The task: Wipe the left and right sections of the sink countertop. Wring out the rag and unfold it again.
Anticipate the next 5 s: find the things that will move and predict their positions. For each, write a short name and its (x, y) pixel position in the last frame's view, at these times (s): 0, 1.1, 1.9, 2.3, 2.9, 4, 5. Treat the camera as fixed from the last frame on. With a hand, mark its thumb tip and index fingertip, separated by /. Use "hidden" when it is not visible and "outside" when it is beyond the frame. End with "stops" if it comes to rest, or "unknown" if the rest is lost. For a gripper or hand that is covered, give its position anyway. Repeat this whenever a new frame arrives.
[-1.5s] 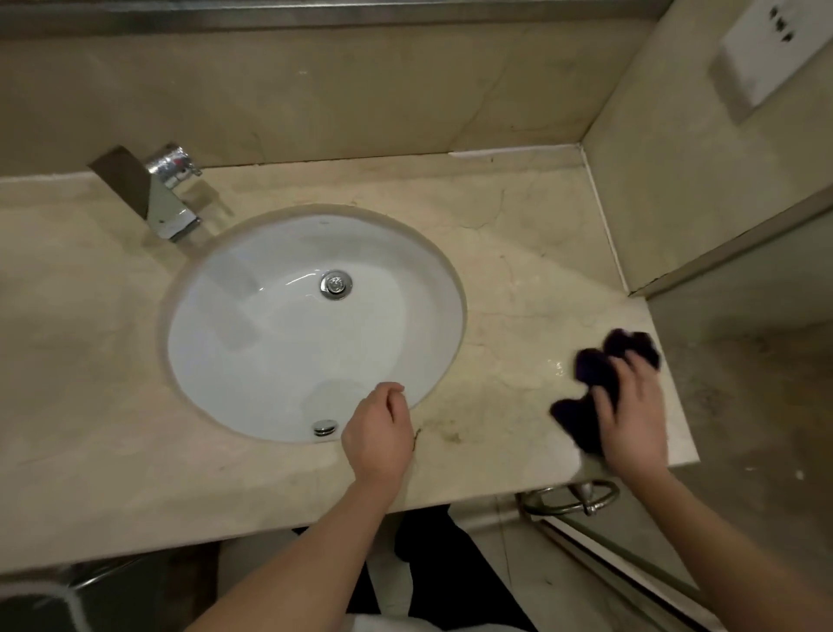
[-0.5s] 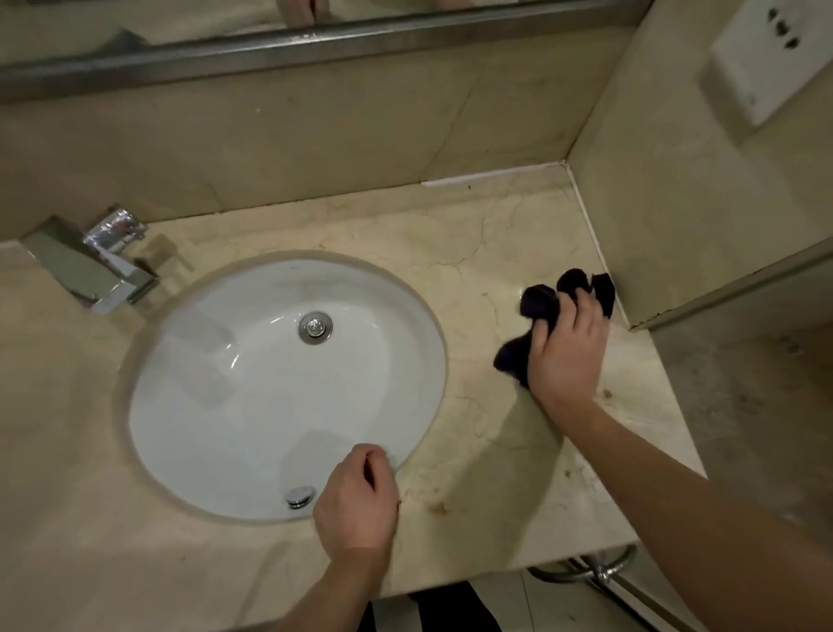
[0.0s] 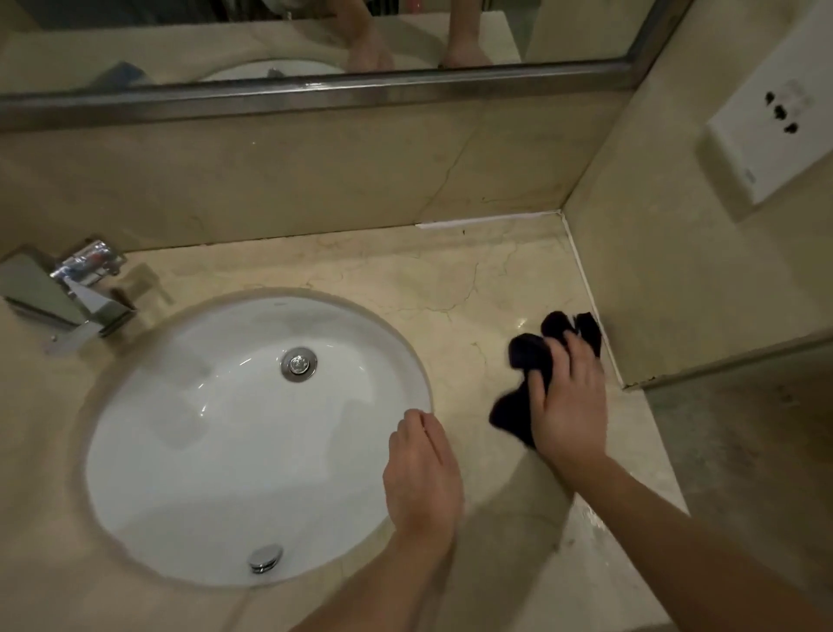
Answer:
dark navy rag: (536, 369) (439, 259) (400, 266) (328, 258) (179, 280) (127, 492) (18, 588)
left hand: (423, 419)/(436, 434) (428, 418)/(436, 422) (251, 434)/(257, 416) (103, 462)/(43, 433) (93, 458)/(51, 430) outside/(16, 460) (71, 609)/(45, 418)
right hand: (537, 372)/(549, 346) (431, 264)/(446, 246) (396, 270)/(415, 249) (322, 263)/(339, 246) (174, 350)/(161, 297) (108, 517)/(123, 460) outside

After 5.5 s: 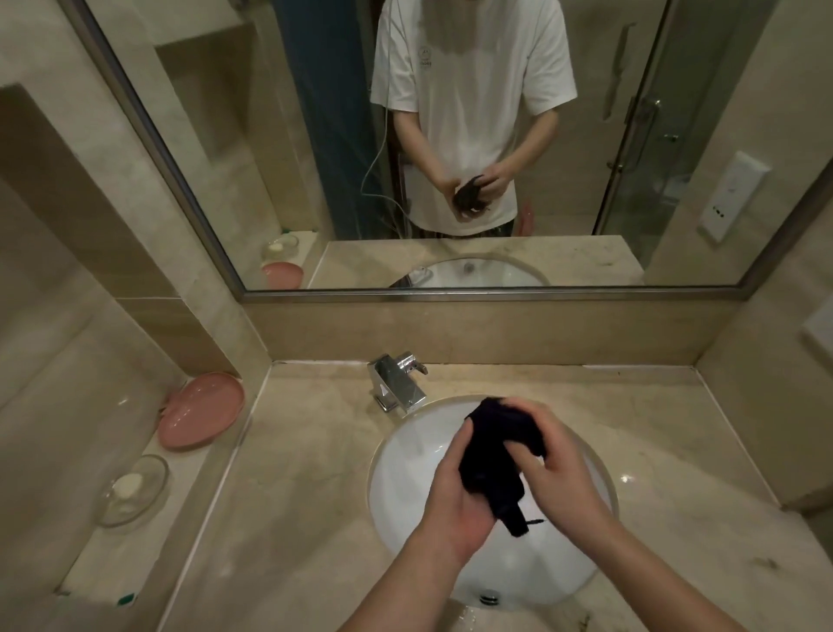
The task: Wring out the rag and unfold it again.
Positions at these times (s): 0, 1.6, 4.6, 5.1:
dark navy rag: (495, 459) hidden (505, 434) (530, 500)
left hand: (485, 426)/(510, 426) (500, 496)/(504, 490) (482, 441)/(500, 417) (504, 482)/(522, 490)
right hand: (510, 445)/(495, 409) (501, 439)/(488, 430) unknown

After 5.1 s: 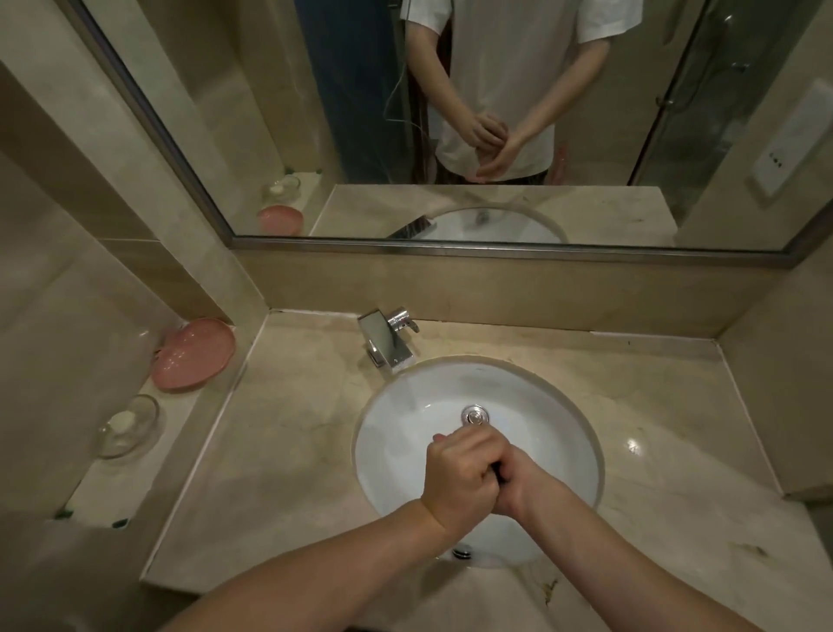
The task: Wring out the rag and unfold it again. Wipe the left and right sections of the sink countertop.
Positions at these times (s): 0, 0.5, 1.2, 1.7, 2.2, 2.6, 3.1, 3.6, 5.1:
dark navy rag: (498, 472) (412, 472) (299, 490) (274, 465) (288, 493) (266, 489) (272, 494) (247, 495) (334, 352)
left hand: (473, 452)/(493, 461) (396, 428)/(411, 426) (273, 438)/(277, 461) (269, 490)/(286, 473) (266, 458)/(283, 440) (261, 462)/(274, 443) (239, 490)/(257, 453) (215, 481)/(233, 453) (229, 466)/(236, 448)

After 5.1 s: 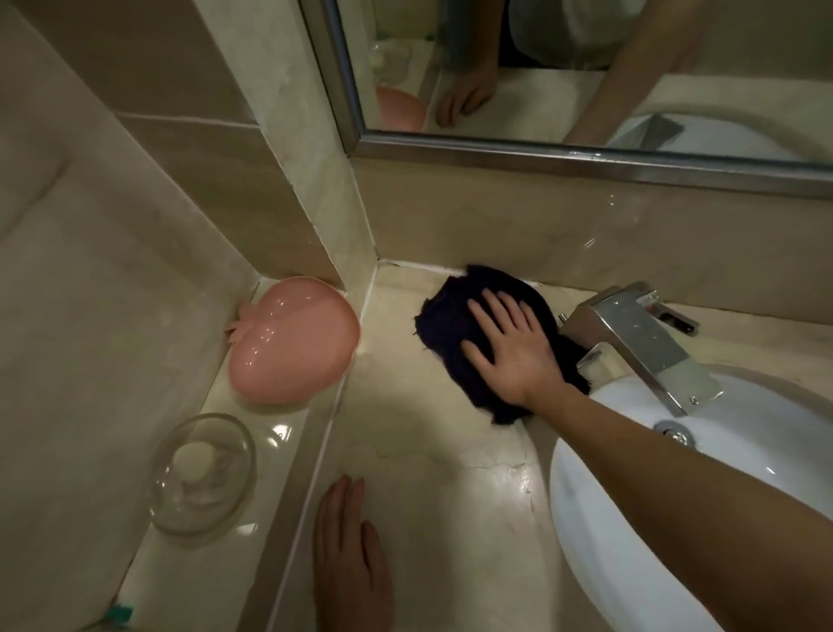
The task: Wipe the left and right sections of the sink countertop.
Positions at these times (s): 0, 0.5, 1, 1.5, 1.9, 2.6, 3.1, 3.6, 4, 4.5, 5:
dark navy rag: (492, 339) (463, 481) (491, 366) (448, 411) (428, 454) (412, 346) (464, 413) (384, 396) (382, 397) (428, 600) (376, 609)
left hand: (360, 524)/(359, 484) (368, 491)/(361, 460) (367, 485)/(365, 453) (365, 483)/(356, 450) (365, 490)/(358, 456) (364, 482)/(355, 448) (364, 481)/(358, 449) (362, 482)/(349, 445) (335, 505)/(325, 462) outside/(322, 596) (331, 626)/(326, 571)
right hand: (470, 338)/(478, 301) (439, 516)/(444, 444) (448, 347)/(463, 310) (400, 439)/(403, 395) (377, 503)/(366, 447) (378, 338)/(385, 296) (433, 400)/(458, 352) (346, 408)/(354, 360) (349, 395)/(370, 351) (397, 607)/(400, 532) outside/(344, 558)

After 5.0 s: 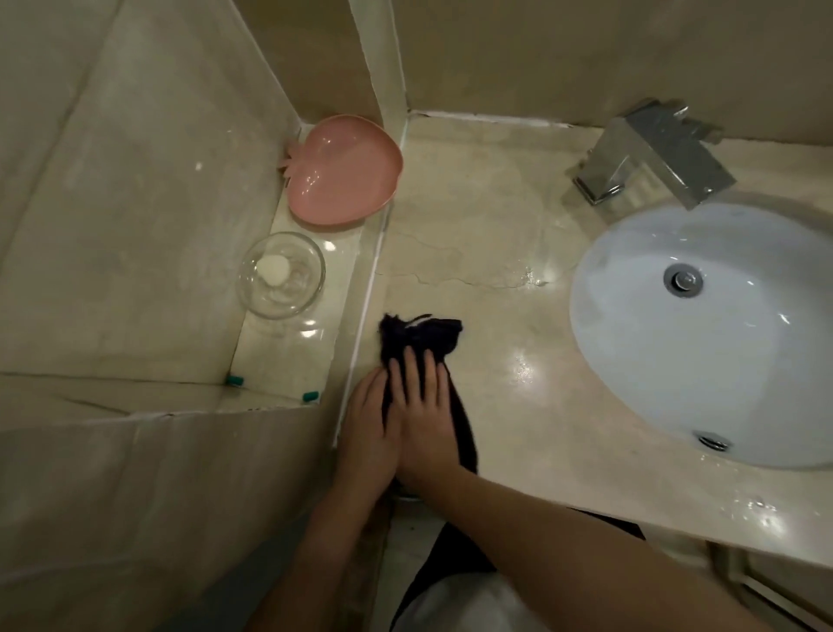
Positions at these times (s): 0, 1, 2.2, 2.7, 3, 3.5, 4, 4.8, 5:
dark navy rag: (424, 394) (622, 455) outside outside outside outside outside outside outside
left hand: (392, 396)/(383, 365) (528, 446)/(499, 398) outside outside outside outside outside outside outside
right hand: (386, 411)/(396, 360) (590, 448)/(606, 399) outside outside outside outside outside outside outside

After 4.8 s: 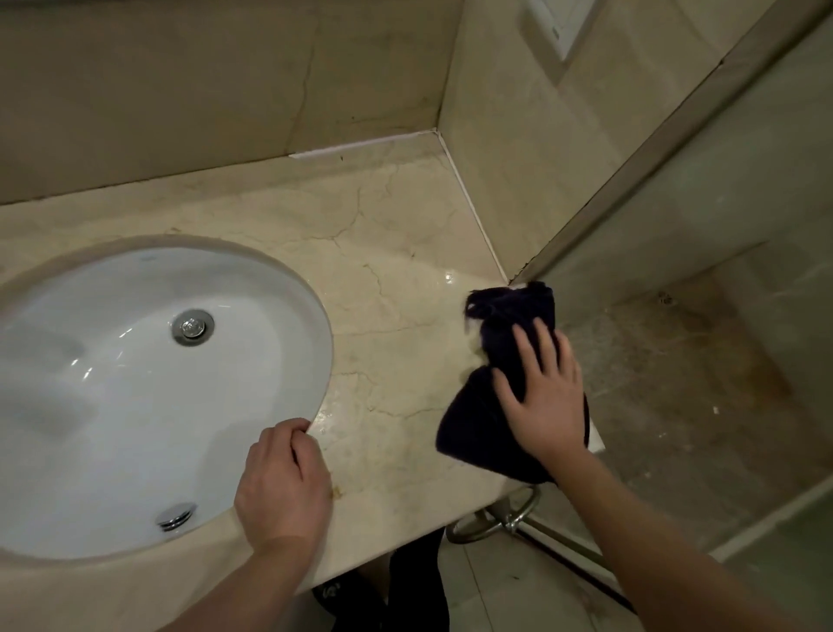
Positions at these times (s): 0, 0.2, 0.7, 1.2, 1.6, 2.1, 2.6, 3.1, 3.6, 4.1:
dark navy rag: (512, 384) (521, 407) (534, 397) (447, 412) (473, 324) (427, 346) (405, 209) (388, 262) (350, 307) (333, 244)
left hand: (290, 441)/(307, 425) (290, 442)/(307, 427) (289, 441)/(308, 427) (288, 441)/(307, 427) (305, 402)/(329, 410) (317, 354)/(338, 368) (318, 359)/(338, 367) (316, 357)/(335, 360) (316, 357)/(331, 361) (310, 360)/(335, 367)
right hand: (498, 370)/(517, 330) (508, 411)/(533, 375) (534, 414)/(543, 366) (415, 425)/(429, 370) (451, 316)/(465, 277) (385, 343)/(400, 285) (385, 192)/(398, 161) (364, 247)/(358, 211) (332, 327)/(315, 294) (303, 233)/(311, 194)

